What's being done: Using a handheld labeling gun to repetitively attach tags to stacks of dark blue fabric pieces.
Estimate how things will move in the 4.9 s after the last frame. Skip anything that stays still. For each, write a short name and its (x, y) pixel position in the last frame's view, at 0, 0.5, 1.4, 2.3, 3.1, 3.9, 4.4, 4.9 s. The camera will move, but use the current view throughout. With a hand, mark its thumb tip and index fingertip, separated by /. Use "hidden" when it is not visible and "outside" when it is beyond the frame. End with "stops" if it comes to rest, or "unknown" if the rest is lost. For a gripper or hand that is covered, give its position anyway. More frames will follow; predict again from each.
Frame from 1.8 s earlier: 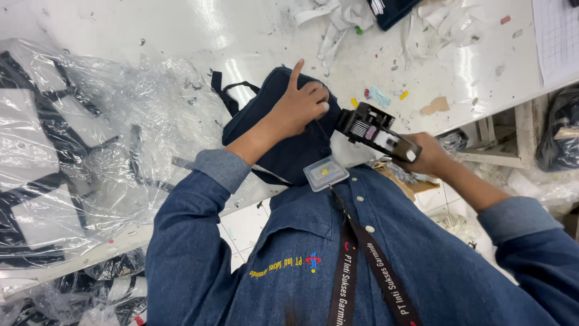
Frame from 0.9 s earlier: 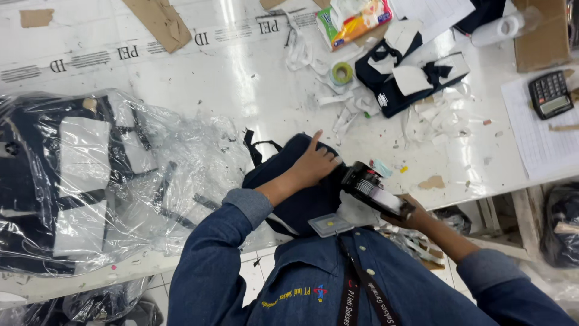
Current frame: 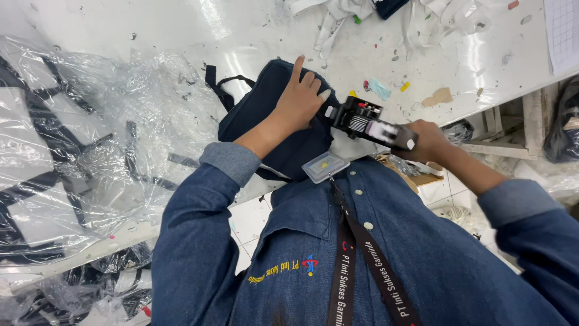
black handheld labeling gun: (369, 125) (362, 126) (410, 98) (414, 102) (402, 99) (363, 133) (358, 133) (358, 134)
left hand: (314, 114)/(321, 102) (306, 108)/(313, 105) (262, 156)/(268, 153) (324, 146)/(319, 144) (314, 107)/(309, 115) (304, 111)/(305, 110) (303, 113)/(309, 106) (303, 111)/(304, 107)
right hand: (391, 155)/(394, 147) (383, 155)/(386, 142) (415, 111)/(434, 81) (438, 126)/(490, 92) (400, 138)/(407, 121) (379, 167)/(384, 158) (373, 167)/(379, 151) (377, 168)/(382, 158)

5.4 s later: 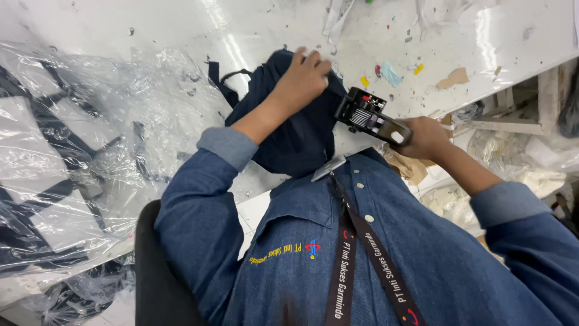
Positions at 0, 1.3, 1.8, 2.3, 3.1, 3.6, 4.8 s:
black handheld labeling gun: (371, 118) (373, 117) (372, 115) (372, 114) (380, 112) (377, 108) (369, 103)
stack of dark blue fabric pieces: (288, 115) (282, 115) (281, 117) (280, 117) stops
left hand: (313, 101)/(318, 97) (313, 90)/(316, 98) (315, 107)/(324, 91) (313, 101)/(324, 86) (314, 110)/(324, 93) (311, 105)/(312, 101) (308, 96)/(317, 83)
right hand: (391, 154)/(397, 138) (394, 148)/(395, 136) (395, 145)/(401, 138) (392, 144)/(400, 137) (399, 146)/(410, 141) (395, 141)/(404, 134) (392, 138)/(400, 129)

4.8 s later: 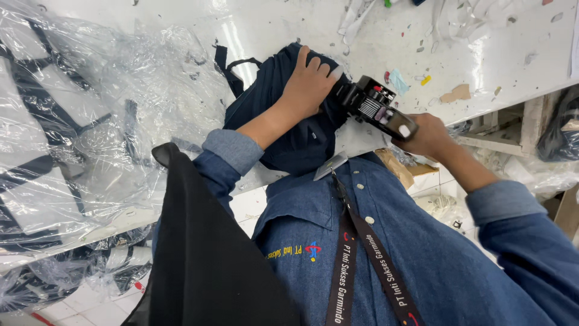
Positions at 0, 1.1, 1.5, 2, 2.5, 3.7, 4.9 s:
black handheld labeling gun: (376, 109) (383, 108) (374, 111) (369, 109) (390, 117) (393, 111) (390, 111)
left hand: (319, 94)/(330, 82) (318, 94)/(327, 95) (322, 101)/(330, 82) (317, 98)/(328, 85) (316, 103)/(330, 96) (322, 94)/(325, 100) (324, 97)/(322, 97)
right hand: (396, 145)/(404, 137) (400, 148)/(404, 139) (392, 146)/(397, 136) (394, 146)/(402, 139) (405, 153)/(416, 143) (417, 145)/(421, 138) (418, 141)/(414, 129)

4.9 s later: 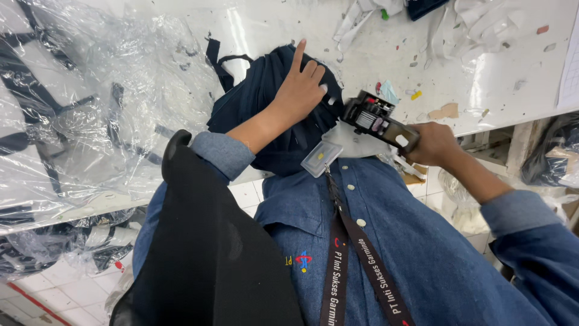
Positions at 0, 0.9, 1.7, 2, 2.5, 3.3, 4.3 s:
black handheld labeling gun: (378, 121) (371, 121) (363, 105) (381, 117) (362, 106) (389, 114) (435, 78)
stack of dark blue fabric pieces: (276, 110) (275, 109) (271, 108) (273, 105) (272, 106) (278, 103) (285, 181)
left hand: (312, 101)/(310, 100) (306, 88)/(314, 93) (308, 92)/(317, 88) (313, 77)/(312, 94) (307, 90)/(314, 86) (313, 82)/(314, 95) (297, 141)/(259, 124)
right hand: (401, 155)/(399, 142) (399, 154)/(391, 138) (396, 144)/(386, 129) (409, 151)/(406, 141) (387, 141)/(384, 125) (403, 155)/(410, 146) (379, 136)/(389, 115)

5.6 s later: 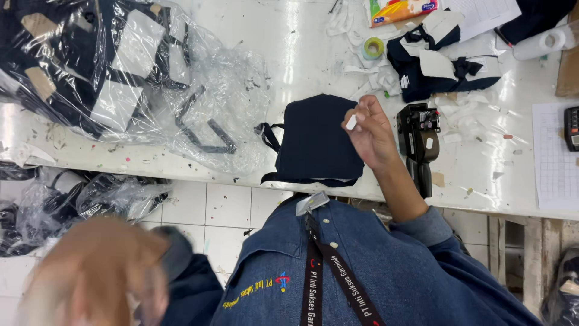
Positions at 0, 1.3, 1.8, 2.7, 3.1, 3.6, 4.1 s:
stack of dark blue fabric pieces: (321, 139) (308, 135) (311, 140) (296, 130) (292, 130) (285, 134) (301, 135)
dark fabric tie strip: (268, 136) (261, 147) (318, 94) (337, 97) (309, 116) (296, 139) (319, 136)
right hand: (355, 122)/(365, 117) (390, 151)/(392, 166) (303, 117)/(304, 143) (329, 94)/(312, 100) (315, 103)/(297, 112) (268, 137)/(254, 122) (334, 147)/(335, 152)

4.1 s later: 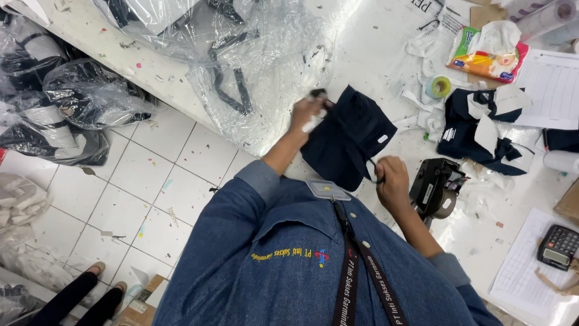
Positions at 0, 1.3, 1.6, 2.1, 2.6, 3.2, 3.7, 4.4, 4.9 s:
stack of dark blue fabric pieces: (348, 138) (357, 119) (345, 137) (356, 139) (337, 139) (326, 144) (309, 116) outside (208, 32)
dark fabric tie strip: (348, 140) (382, 118) (365, 117) (353, 144) (331, 142) (328, 145) hidden hidden hidden
large clear plastic bag of fabric bundles: (208, 41) (208, 41) (208, 41) (208, 41) (208, 41) (208, 41) (208, 41) outside outside
left hand: (328, 104)/(331, 107) (360, 107)/(360, 118) (341, 135)/(341, 138) (342, 180)/(334, 179) (354, 129)/(348, 136) (336, 136)/(348, 131) (296, 116)/(287, 115) (151, 67)/(161, 67) (181, 96)/(183, 90)
right hand: (378, 168)/(374, 171) (338, 140)/(341, 138) (353, 136)/(349, 154) (353, 152)/(352, 147) (347, 143)/(346, 145) (344, 144)/(340, 149) (299, 148)/(337, 123) (213, 52)/(207, 44) (226, 40)/(224, 25)

